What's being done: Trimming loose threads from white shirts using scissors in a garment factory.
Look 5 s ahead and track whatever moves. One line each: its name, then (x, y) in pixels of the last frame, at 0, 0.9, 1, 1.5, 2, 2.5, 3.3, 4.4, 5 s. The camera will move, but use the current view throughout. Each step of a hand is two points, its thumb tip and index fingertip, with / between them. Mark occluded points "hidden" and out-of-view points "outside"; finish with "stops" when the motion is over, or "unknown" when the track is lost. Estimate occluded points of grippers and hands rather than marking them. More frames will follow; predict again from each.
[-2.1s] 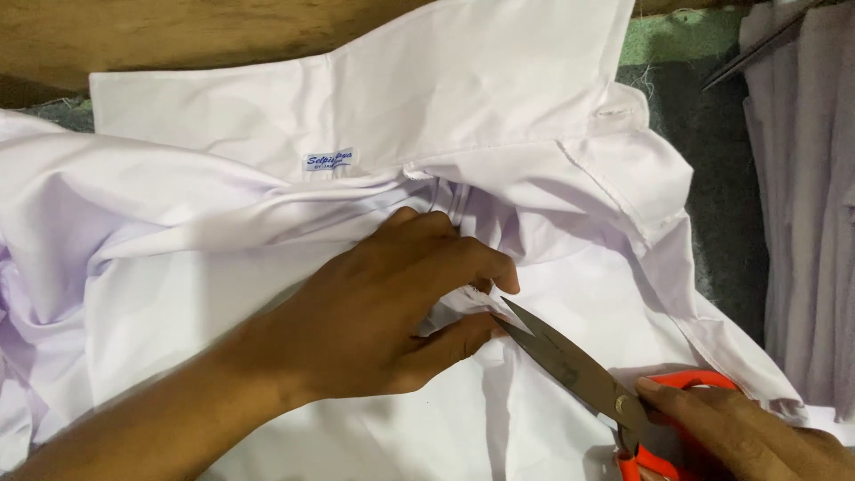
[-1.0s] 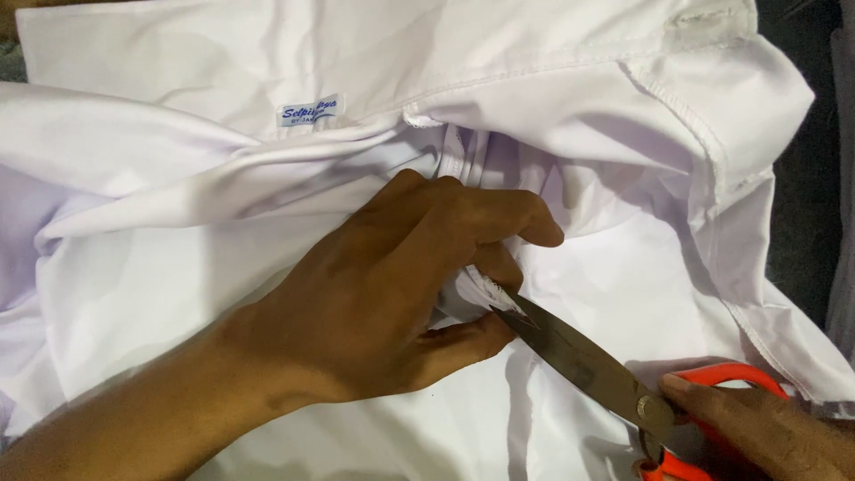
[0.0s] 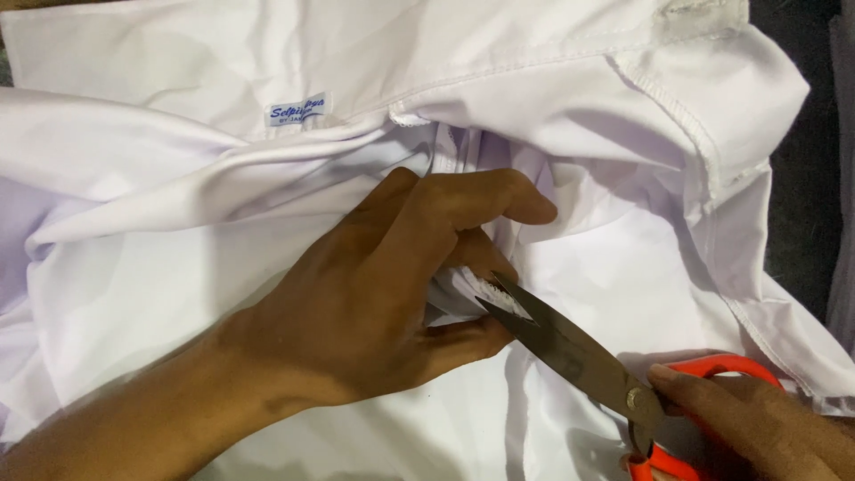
red-handled scissors: (639, 401) (629, 389) (632, 389) (623, 391) (619, 388) (635, 374) outside outside outside
white shirt with badge: (401, 254) (395, 255) (393, 256) (388, 258) (390, 260) (377, 308) outside outside outside
left hand: (500, 331)/(522, 215) (505, 330)/(521, 214) (508, 326)/(523, 213) (496, 326)/(523, 227) (492, 323)/(518, 232) (477, 338)/(523, 254) (575, 345)/(642, 329) (322, 449)/(338, 411) (328, 425)/(304, 395)
right hand: (649, 371)/(623, 357) (685, 409)/(652, 368) (677, 413)/(639, 370) (688, 474)/(660, 366) (629, 441)/(643, 358) (646, 434)/(672, 360) outside outside outside

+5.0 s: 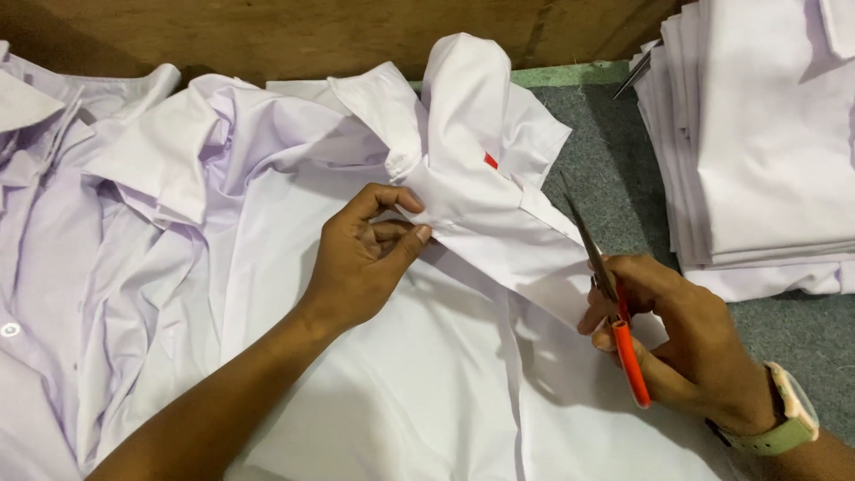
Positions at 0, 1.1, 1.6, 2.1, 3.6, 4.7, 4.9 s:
red-handled scissors: (612, 297) (609, 315) (624, 336) (605, 331) (579, 313) (569, 306) (567, 304)
white shirt with badge: (407, 307) (419, 296) (426, 279) (429, 273) (422, 283) stops
left hand: (425, 230)/(416, 214) (488, 263)/(491, 232) (493, 258)/(504, 246) (495, 237)/(493, 240) (487, 250)/(497, 246) (489, 239)/(488, 242) (492, 237)/(489, 239)
right hand: (599, 333)/(598, 275) (620, 366)/(598, 299) (654, 377)/(623, 323) (640, 373)/(614, 319) (614, 366)/(594, 300) (601, 354)/(586, 298) (600, 351)/(586, 295)

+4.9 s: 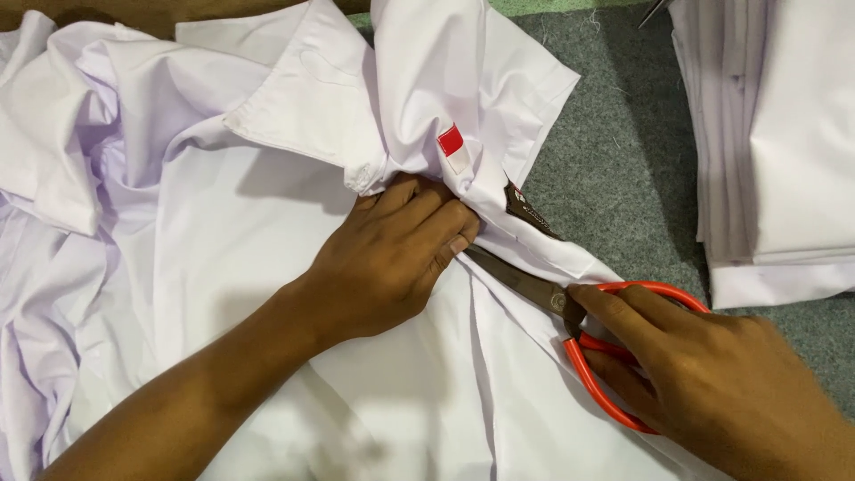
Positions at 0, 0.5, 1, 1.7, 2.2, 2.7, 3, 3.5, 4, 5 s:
red-handled scissors: (560, 301) (551, 296) (737, 295) (757, 199) (714, 207) (707, 209) (703, 206) (705, 203) (688, 207) (671, 213)
white shirt with badge: (374, 294) (376, 292) (436, 304) (441, 336) (446, 315) (450, 312) (442, 315) (438, 320) (414, 303) (396, 321)
left hand: (462, 234)/(459, 234) (455, 234)/(459, 236) (430, 244)/(442, 250) (561, 260)/(573, 233) (558, 247)/(558, 248) (540, 234)/(546, 236) (527, 219)/(538, 222) (537, 262)/(537, 224) (436, 156)/(456, 149) (395, 126)/(341, 158)
right hand: (596, 358)/(583, 291) (589, 351)/(575, 283) (747, 359)/(740, 273) (775, 279)/(779, 198) (736, 272)/(739, 198) (737, 276)/(732, 200) (724, 274)/(730, 201) (725, 276)/(730, 197) (706, 278)/(716, 196) (670, 277)/(696, 209)

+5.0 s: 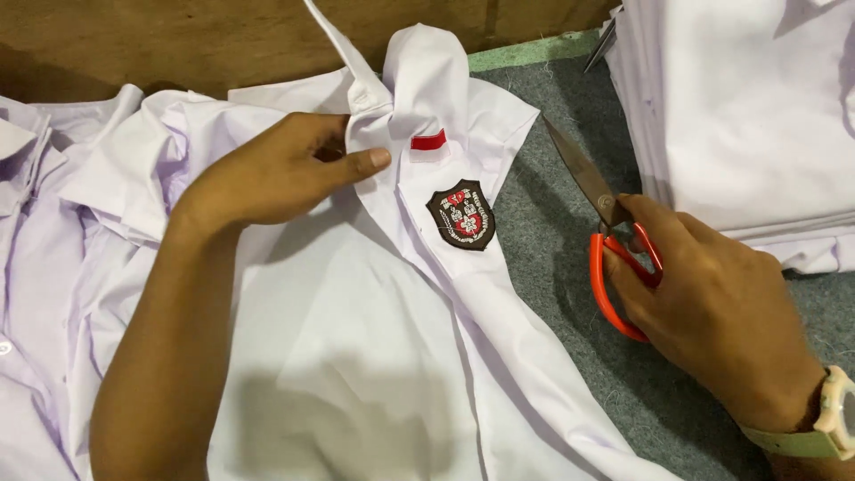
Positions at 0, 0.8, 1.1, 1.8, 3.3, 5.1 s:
red-handled scissors: (608, 208) (609, 210) (577, 223) (576, 266) (592, 232) hidden
white shirt with badge: (387, 301) (380, 307) (363, 302) (378, 299) (371, 298) hidden
left hand: (383, 148)/(344, 173) (401, 130)/(383, 137) (375, 81)/(370, 87) (445, 167)/(451, 167) (402, 100)/(395, 50) unknown
right hand: (613, 261)/(627, 205) (605, 271)/(624, 208) (584, 275)/(591, 215) (588, 300)/(592, 243) (602, 276)/(606, 216) unknown

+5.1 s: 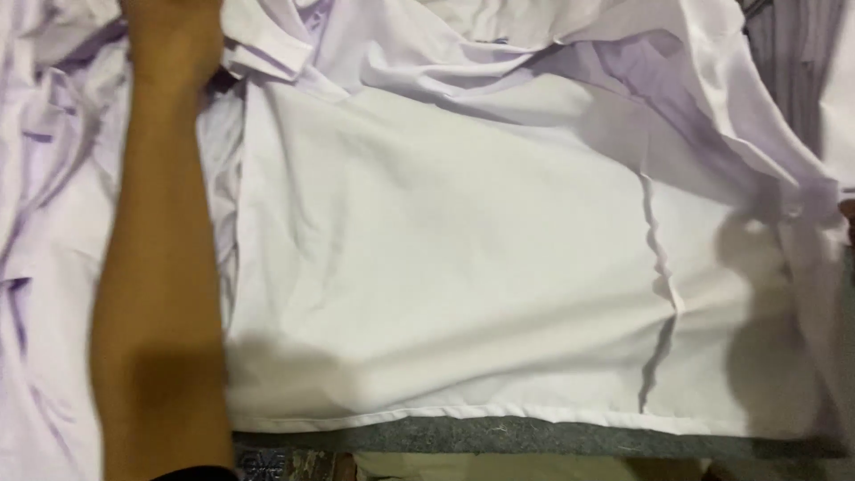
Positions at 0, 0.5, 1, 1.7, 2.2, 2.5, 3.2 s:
white shirt with badge: hidden (507, 236) (565, 213) (582, 226) (500, 221) (506, 227) (487, 228)

